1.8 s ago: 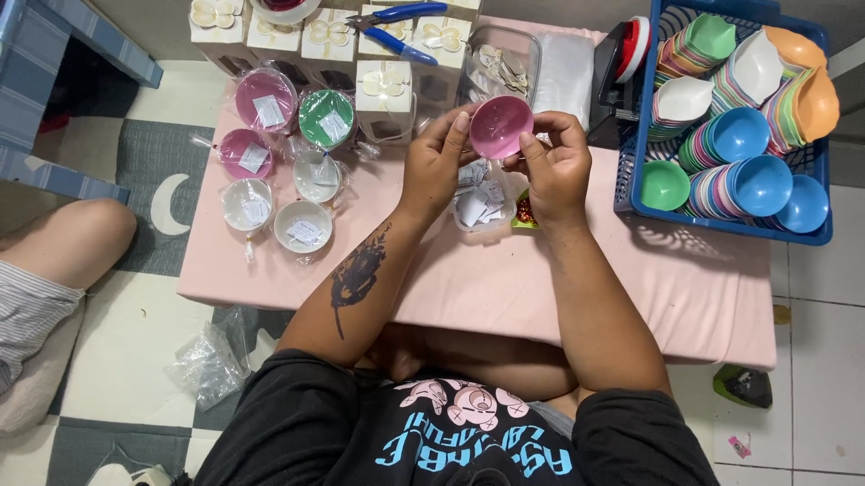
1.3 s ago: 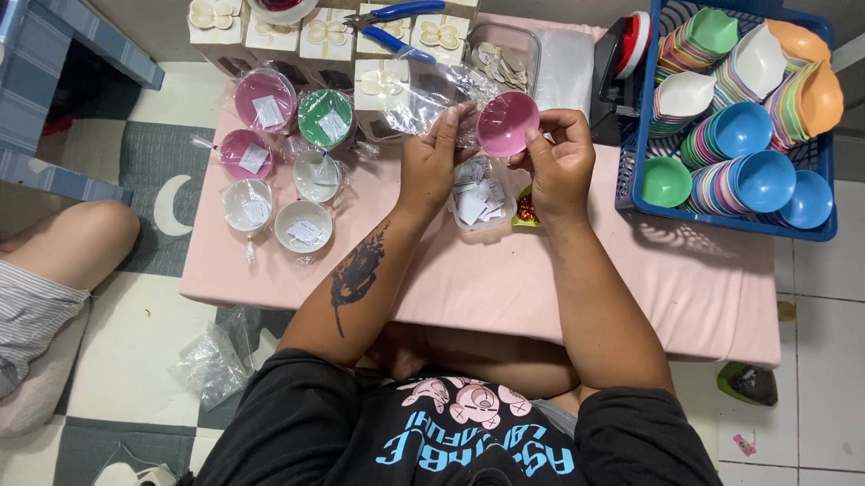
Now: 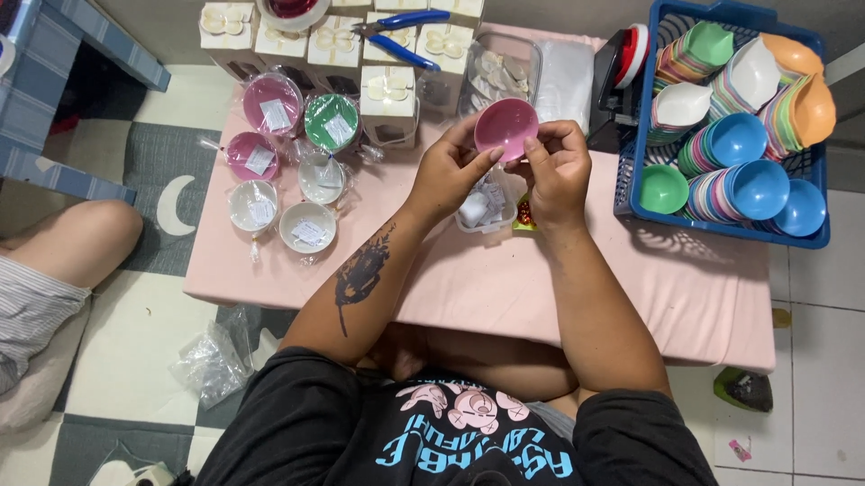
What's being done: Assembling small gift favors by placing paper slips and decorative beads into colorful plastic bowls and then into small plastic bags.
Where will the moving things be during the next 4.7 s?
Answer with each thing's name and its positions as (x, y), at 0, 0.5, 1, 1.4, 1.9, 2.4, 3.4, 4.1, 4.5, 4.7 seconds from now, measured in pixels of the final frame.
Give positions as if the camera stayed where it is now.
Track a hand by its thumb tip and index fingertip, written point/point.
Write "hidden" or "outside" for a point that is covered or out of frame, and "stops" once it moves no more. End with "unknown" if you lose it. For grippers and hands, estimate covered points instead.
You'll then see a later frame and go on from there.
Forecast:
small pink plastic bowl: (507, 130) (500, 141) (499, 137) (483, 139) (457, 116) (460, 121) (466, 124) (467, 129) (475, 135) (476, 136)
small clear plastic bag: (489, 103) (469, 120) (490, 128) (494, 132) (477, 101) (476, 112) (479, 119) (480, 128) (485, 133) (487, 133)
white printed paper slip: hidden hidden hidden hidden hidden hidden (493, 181) (578, 112) (557, 119) (547, 124)
left hand: (501, 148)/(494, 109) (513, 175)/(500, 139) (475, 130)/(474, 105) (479, 131)/(479, 106) (447, 114)/(446, 88) (451, 117)/(452, 91) (458, 120)/(459, 97) (459, 125)/(461, 106) (463, 124)/(469, 105) (464, 125)/(471, 107)
right hand: (531, 135)/(537, 130) (531, 138)/(533, 134) (530, 132)/(546, 125) (537, 131)/(544, 138) (509, 154)/(509, 148) (478, 211)/(480, 186) (487, 187)/(488, 177) (576, 125)/(587, 85) (578, 117)/(584, 110) (565, 120)/(571, 116)

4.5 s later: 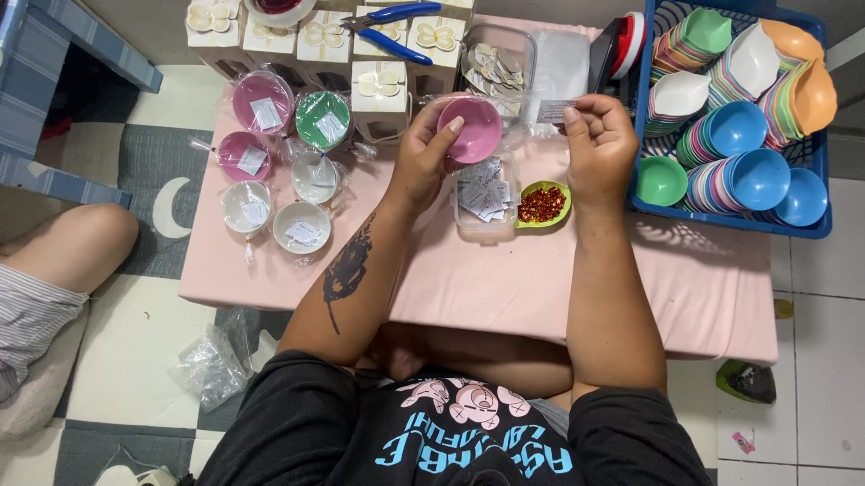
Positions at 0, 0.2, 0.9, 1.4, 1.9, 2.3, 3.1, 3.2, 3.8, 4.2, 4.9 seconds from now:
small pink plastic bowl: (469, 130) (470, 130) (470, 131) (471, 135) (472, 136) (474, 137) (482, 133) (480, 134) (488, 129) (493, 134) (477, 148)
small clear plastic bag: (480, 127) (481, 127) (487, 128) (487, 132) (486, 132) (485, 134) (488, 131) (487, 133) (494, 128) (497, 133) (491, 140)
white printed paper slip: (553, 111) (543, 116) (519, 123) (495, 126) (488, 134) (478, 141) (483, 138) (480, 139) (490, 132) (492, 138) (475, 153)
left hand: (457, 119)/(462, 99) (457, 120)/(464, 101) (460, 121)/(463, 104) (469, 132)/(470, 106) (470, 132)/(470, 107) (470, 134)/(470, 106) (468, 130)/(472, 109) (472, 129)/(473, 111) (476, 126)/(470, 98) (484, 134)/(478, 99) (496, 178)/(490, 104)
right hand: (574, 109)/(579, 101) (561, 112)/(567, 108) (557, 127)/(537, 119) (516, 145)/(511, 131) (508, 137)/(504, 127) (499, 144)/(493, 127) (518, 129)/(511, 126) (522, 130)/(513, 126) (542, 119)/(527, 118) (523, 128)/(520, 120) (511, 134)/(501, 137)

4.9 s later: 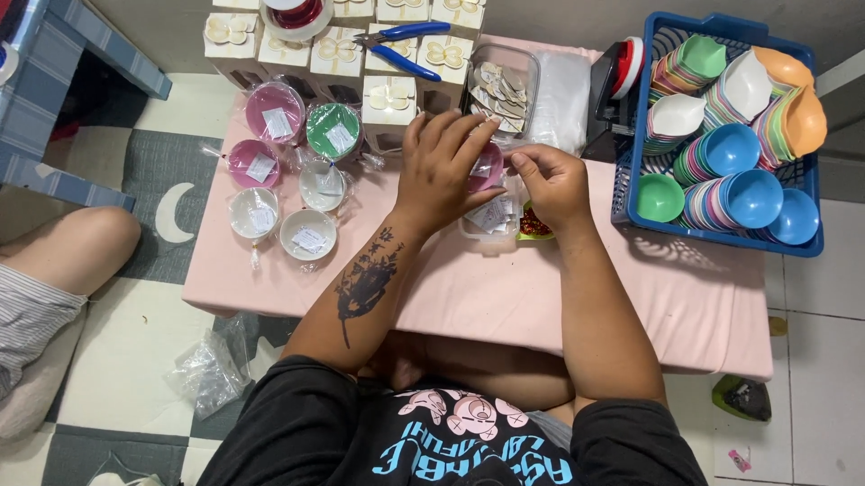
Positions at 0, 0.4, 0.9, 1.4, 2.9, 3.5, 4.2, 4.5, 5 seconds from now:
small pink plastic bowl: (482, 163) (479, 164) (490, 175) (481, 178) (471, 176) (475, 175) (474, 181) stops
small clear plastic bag: (496, 155) (499, 152) (503, 166) (499, 167) (487, 177) stops
left hand: (500, 192)/(496, 121) (493, 165)/(490, 127) (501, 173)/(502, 143) (488, 176)/(494, 157) (480, 182)/(477, 176) (493, 189)/(486, 178) (489, 191)/(483, 181) (486, 189)/(480, 183) (481, 186)/(477, 174)
right hand: (515, 150)/(505, 153) (550, 140)/(543, 140) (514, 151)/(515, 144) (517, 155)/(523, 160) (492, 178)/(493, 169) (497, 185)/(508, 164) (506, 184)/(531, 145) (489, 177)/(487, 172) (506, 166)/(499, 165)

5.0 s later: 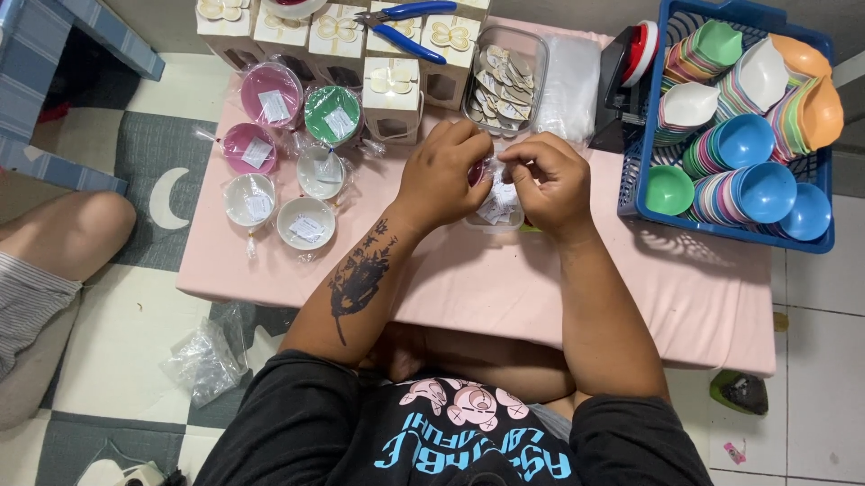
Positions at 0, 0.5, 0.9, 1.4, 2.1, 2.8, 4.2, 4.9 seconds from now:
left hand: (485, 176)/(482, 163) (491, 179)/(480, 165) (488, 178)/(482, 167) (481, 186)/(480, 172) (488, 175)/(482, 162) (490, 174)/(488, 158) (499, 181)/(514, 141) (485, 175)/(504, 150)
right hand: (513, 155)/(505, 154) (488, 170)/(487, 163) (497, 167)/(493, 161) (488, 191)/(487, 166) (498, 170)/(501, 160) (500, 164)/(501, 156) (509, 162)/(513, 155) (488, 188)/(495, 153)

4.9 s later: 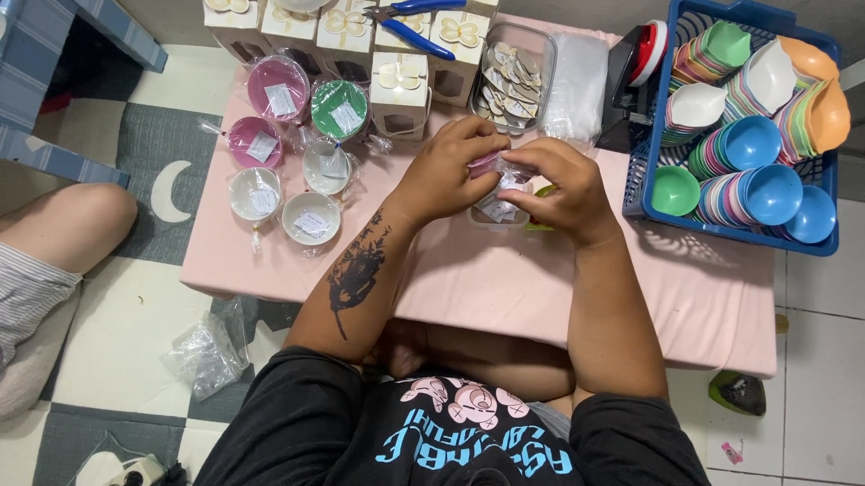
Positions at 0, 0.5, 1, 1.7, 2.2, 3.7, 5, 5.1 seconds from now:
small pink plastic bowl: (482, 165) (484, 168) (489, 160) (492, 159) (501, 136) (490, 137) (481, 194) (480, 191)
small clear plastic bag: (491, 165) (490, 167) (499, 159) (502, 153) (505, 136) (496, 139) (483, 190) (483, 188)
white printed paper slip: hidden hidden hidden hidden (494, 136) hidden (483, 191) (481, 192)
left hand: (491, 173)/(510, 148) (498, 175)/(511, 153) (504, 150)/(505, 138) (499, 157)/(513, 128) (518, 168)/(505, 90) (483, 122)/(491, 98) (502, 169)/(515, 147) (507, 179)/(512, 155)
right hand: (494, 185)/(502, 150) (504, 167)/(500, 164) (513, 151)/(512, 147) (521, 145)/(518, 142) (538, 139)/(539, 136) (524, 151)/(522, 148) (510, 157)/(501, 162) (509, 157)/(498, 164)

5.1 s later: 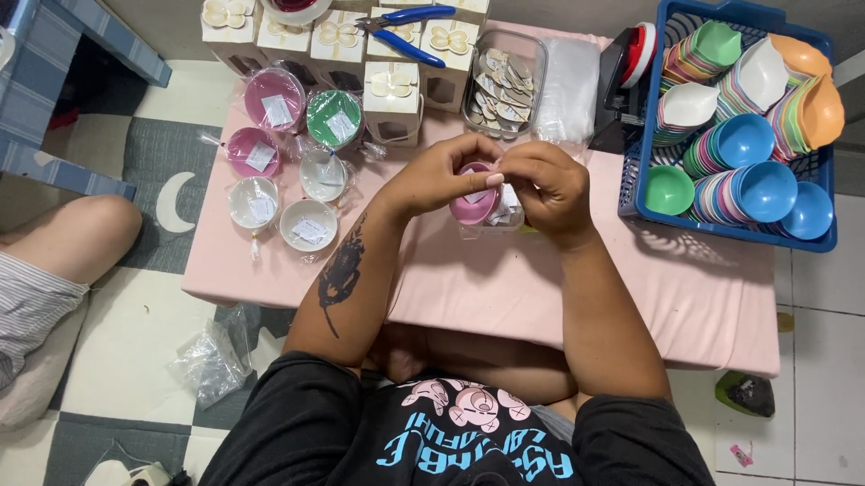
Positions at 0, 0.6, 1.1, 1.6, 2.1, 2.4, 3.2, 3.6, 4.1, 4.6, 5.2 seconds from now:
small pink plastic bowl: (473, 194) (470, 196) (471, 197) (476, 199) (476, 201) (476, 201) (486, 195) (485, 197) (485, 198) (484, 203) (487, 205)
small clear plastic bag: (476, 192) (472, 193) (476, 192) (481, 193) (480, 197) (480, 197) (490, 191) (487, 194) (488, 194) (488, 199) (491, 202)
left hand: (500, 183)/(505, 158) (497, 192)/(497, 184) (491, 190)/(497, 186) (500, 181)/(503, 181) (501, 191)/(503, 192) (501, 190)/(502, 192) (502, 177)/(504, 167) (504, 175)/(499, 174) (503, 185)/(499, 177) (505, 188)/(507, 185) (506, 190)/(511, 193)
right hand: (500, 161)/(489, 168) (500, 168)/(496, 169) (506, 170)/(506, 163) (519, 148)/(523, 138) (503, 183)/(503, 158) (506, 178)/(506, 168) (517, 164)/(519, 153) (513, 165)/(518, 153) (515, 166)/(516, 155) (519, 172)/(516, 159) (522, 170)/(525, 155)

